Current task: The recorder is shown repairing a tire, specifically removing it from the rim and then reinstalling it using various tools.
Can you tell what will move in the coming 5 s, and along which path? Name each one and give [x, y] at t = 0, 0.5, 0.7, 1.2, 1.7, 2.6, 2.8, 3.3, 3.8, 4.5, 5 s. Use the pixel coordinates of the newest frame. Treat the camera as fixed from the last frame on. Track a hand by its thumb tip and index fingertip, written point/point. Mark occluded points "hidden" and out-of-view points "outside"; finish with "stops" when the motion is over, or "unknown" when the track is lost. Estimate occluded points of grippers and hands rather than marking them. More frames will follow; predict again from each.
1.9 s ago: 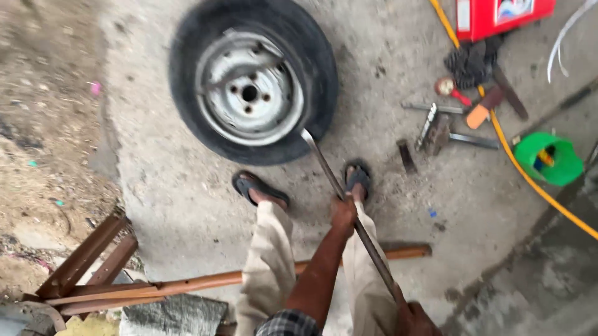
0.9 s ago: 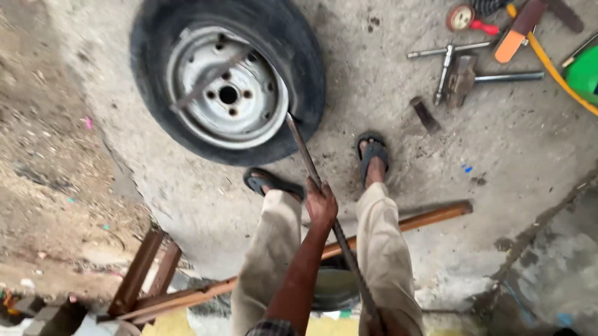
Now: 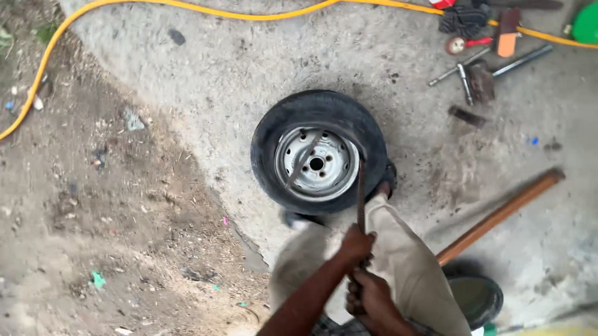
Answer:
long ribbed steel pry bar: [361, 224] [317, 197] [308, 203] [304, 206] [348, 254] [433, 226] [440, 223] [413, 245] [331, 251] [286, 197] [314, 220]
left hand: [378, 231]/[368, 238] [302, 214]/[299, 214] [287, 219]/[289, 211] [227, 215]/[228, 204] [195, 242]/[194, 230] [291, 248]/[286, 235] [360, 236]/[349, 217] [397, 207]/[382, 194] [352, 214]/[346, 209] [164, 211]/[169, 182] unknown
right hand: [359, 270]/[356, 279] [253, 224]/[249, 232] [235, 227]/[238, 233] [247, 251]/[255, 252] [323, 315]/[323, 307] [483, 275]/[484, 275] [490, 264]/[489, 266] [462, 295]/[458, 307] unknown

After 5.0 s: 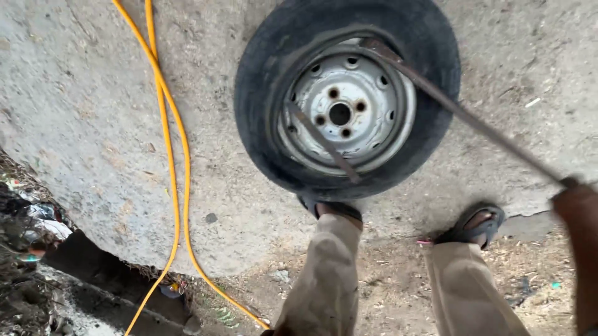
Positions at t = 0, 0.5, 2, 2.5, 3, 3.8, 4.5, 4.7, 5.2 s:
long ribbed steel pry bar: [477, 124] [408, 176] outside [514, 159] [510, 181] [353, 203] [588, 168] outside outside
right hand: [532, 209]/[531, 201] [435, 269]/[434, 255] outside outside outside [340, 319]/[365, 257] outside outside outside

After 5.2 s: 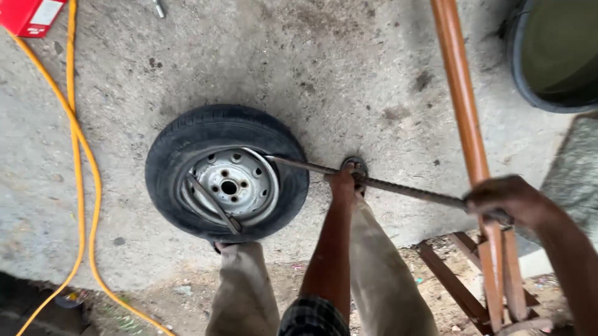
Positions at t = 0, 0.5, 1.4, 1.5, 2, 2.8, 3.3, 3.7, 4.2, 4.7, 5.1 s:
long ribbed steel pry bar: [383, 185] [294, 269] [216, 208] [213, 201] [230, 206] [277, 207] [276, 262] [315, 212] [360, 152] [347, 135] [347, 135]
short flat tire lever: [213, 203] [213, 203] [213, 203] [213, 203] [213, 203] [213, 203] [213, 203] [213, 203] [213, 203] [212, 196] [221, 223]
left hand: [352, 166]/[338, 170] [300, 215]/[297, 216] [193, 232]/[192, 226] [186, 222]/[180, 218] [203, 242]/[197, 243] [279, 256]/[280, 255] [290, 292]/[293, 310] [303, 329]/[312, 332] outside/[207, 329] outside/[184, 328] outside/[178, 329]
right hand: [472, 206]/[467, 206] outside/[324, 314] [218, 310]/[222, 294] [272, 306]/[274, 296] [304, 309]/[305, 303] [314, 308]/[312, 301] outside/[293, 316] unknown

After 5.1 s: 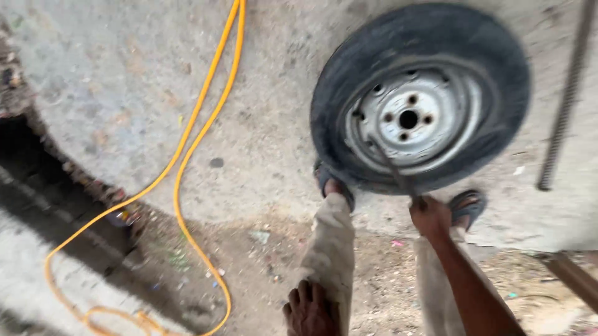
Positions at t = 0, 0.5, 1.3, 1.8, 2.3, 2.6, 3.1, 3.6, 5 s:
short flat tire lever: [396, 173] [496, 193] [492, 170] [474, 164] [433, 175] [443, 212] [460, 210] [452, 207] [389, 129]
left hand: [338, 306]/[315, 283] [352, 312]/[324, 287] [483, 181]/[450, 166] [444, 167]/[427, 168] [410, 185]/[401, 186] [434, 218]/[427, 218] [451, 208]/[435, 199] [431, 198]/[419, 194] [369, 212]/[363, 208]
right hand: [414, 204]/[418, 199] [502, 226]/[496, 217] [492, 198]/[481, 193] [456, 178]/[456, 166] [386, 219]/[391, 209] [427, 260]/[432, 237] [455, 235]/[443, 243] [452, 229]/[442, 236] [409, 152]/[407, 152]

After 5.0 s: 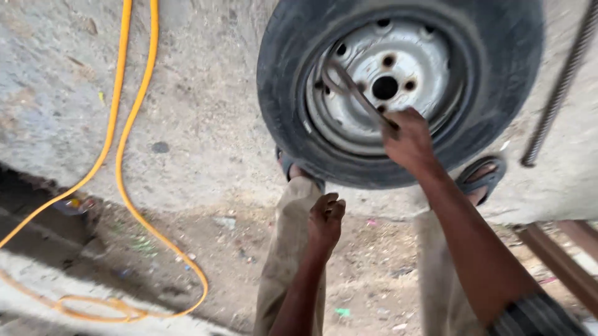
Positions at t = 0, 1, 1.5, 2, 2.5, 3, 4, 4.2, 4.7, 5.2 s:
black tire on silver steel rim: [396, 73] [396, 73] [396, 73] [393, 81] [402, 74] [422, 87] outside outside outside outside
left hand: [341, 202]/[336, 195] [321, 192]/[321, 187] [300, 190]/[303, 183] [268, 186]/[279, 181] [259, 127]/[280, 126] [285, 157]/[310, 149] outside outside unknown
right hand: [389, 128]/[388, 127] [334, 186]/[350, 151] [303, 167]/[325, 136] [300, 164]/[329, 136] [334, 194]/[350, 161] [358, 251]/[410, 201] unknown

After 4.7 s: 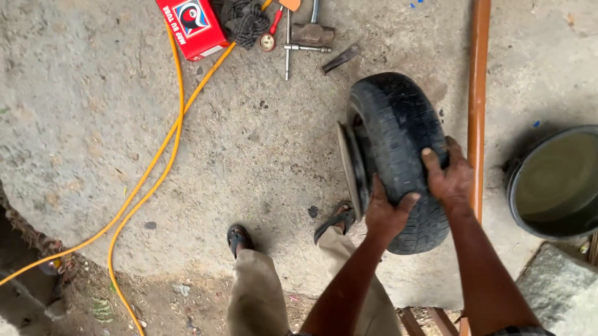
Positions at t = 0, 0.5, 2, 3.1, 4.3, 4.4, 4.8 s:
black tire on silver steel rim: [396, 162] [387, 152] [315, 104] [285, 109] [315, 69] [317, 70] [328, 75]
left hand: [417, 196]/[370, 175] [399, 171]/[367, 153] [329, 125]/[304, 92] [298, 110]/[284, 92] [318, 71]/[304, 59] [318, 79]/[303, 68] [309, 99]/[255, 100]
right hand: [424, 151]/[447, 136] [412, 133]/[435, 125] [339, 154]/[331, 155] [327, 128]/[322, 117] [411, 133]/[412, 111] [446, 151]/[446, 131] [581, 159]/[581, 147]

